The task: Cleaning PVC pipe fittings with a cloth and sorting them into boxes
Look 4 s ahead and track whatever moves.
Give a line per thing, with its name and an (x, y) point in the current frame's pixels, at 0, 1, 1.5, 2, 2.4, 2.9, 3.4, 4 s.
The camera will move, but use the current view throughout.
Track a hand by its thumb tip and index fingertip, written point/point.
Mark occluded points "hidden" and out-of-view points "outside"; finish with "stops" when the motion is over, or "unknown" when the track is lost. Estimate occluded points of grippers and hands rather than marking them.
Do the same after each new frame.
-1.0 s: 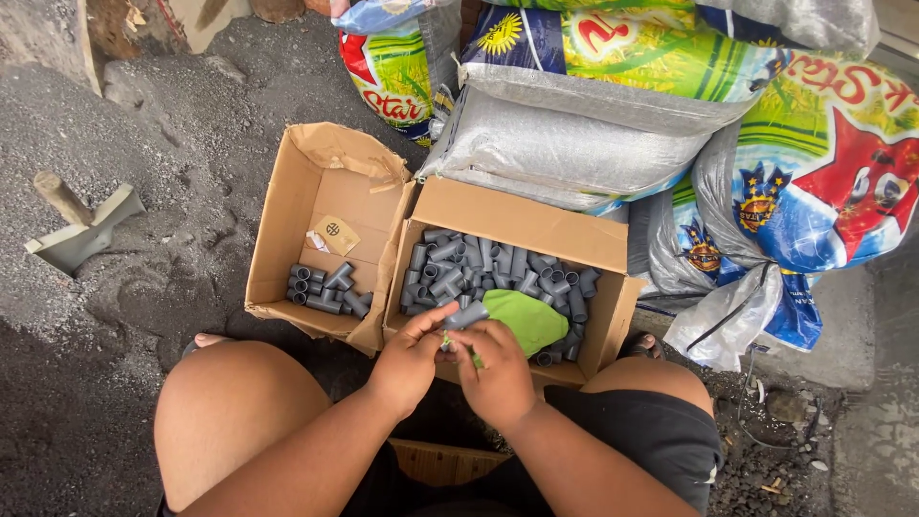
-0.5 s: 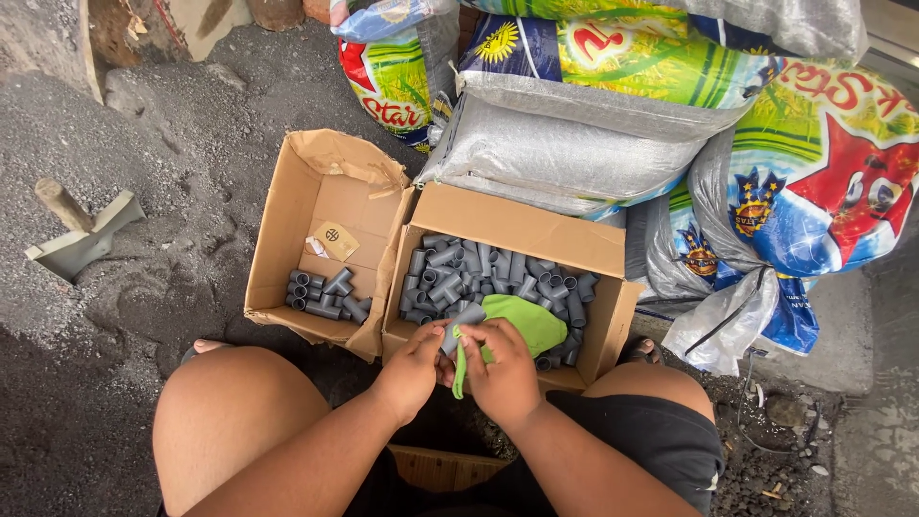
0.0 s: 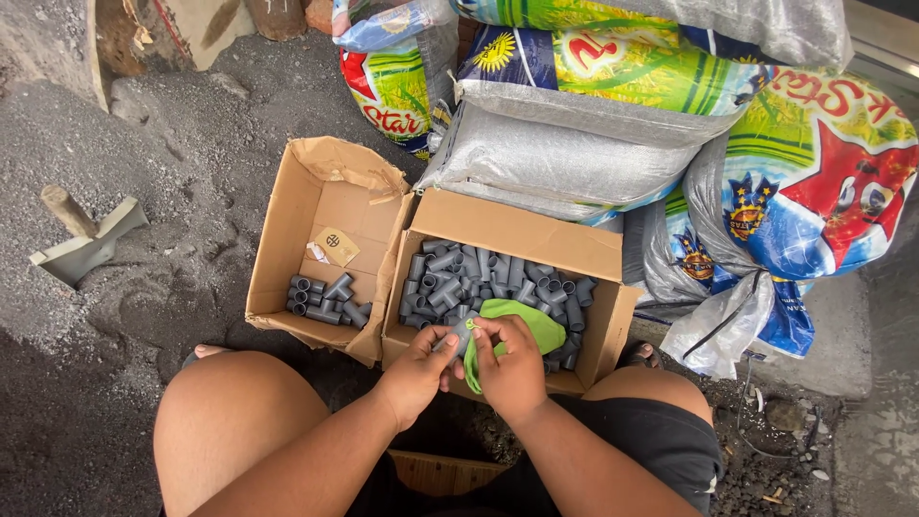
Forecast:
gray PVC tee fitting: (458, 336) (457, 329) (454, 332) (441, 328) (429, 323) (433, 330) (437, 344) (442, 345)
left hand: (454, 336)/(462, 339) (451, 342)/(464, 339) (451, 349)/(456, 328) (441, 338)/(448, 337) (438, 335)/(433, 330) (442, 337)/(433, 325) (451, 351)/(440, 338) (449, 361)/(441, 332)
right hand: (475, 333)/(474, 324) (462, 351)/(458, 341) (474, 336)/(469, 330) (465, 342)/(461, 336) (456, 353)/(450, 348) (459, 345)/(455, 339) stops

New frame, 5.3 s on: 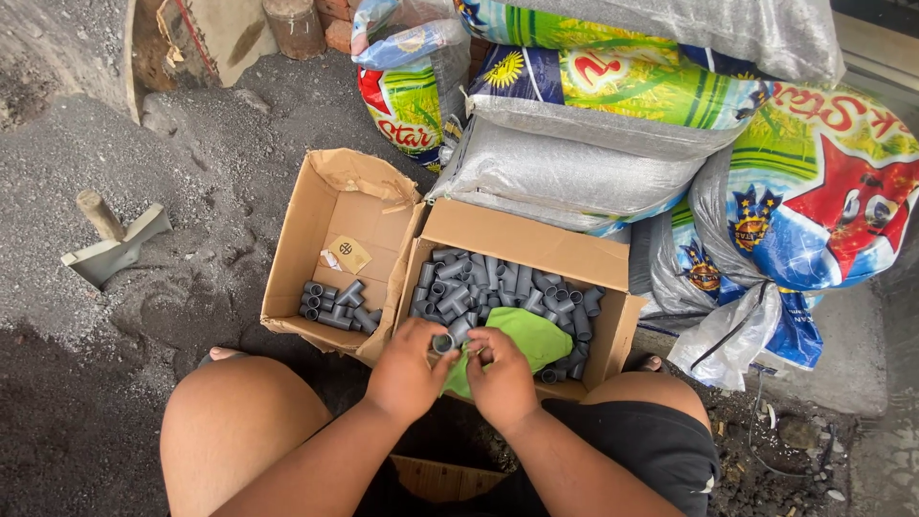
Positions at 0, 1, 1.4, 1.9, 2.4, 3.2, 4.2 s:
green cloth: (526, 339) (501, 352) (517, 341) (576, 311) (570, 314) (557, 310) (524, 327)
gray PVC tee fitting: (449, 337) (355, 303) (361, 272) stops
gray PVC tee fitting: hidden hidden hidden hidden hidden (483, 291) (467, 353)
left hand: (448, 355)/(445, 339) (348, 316)/(336, 321) (412, 331)/(401, 327) (464, 331)/(454, 322) (469, 320)/(468, 301) (490, 303)/(478, 287) (470, 345)/(471, 334)
right hand: (474, 356)/(470, 333) (527, 337)/(522, 317) (551, 312)/(546, 294) (623, 301)/(635, 275) (608, 321)/(624, 299) (564, 311)/(574, 286) (490, 357)/(494, 335)

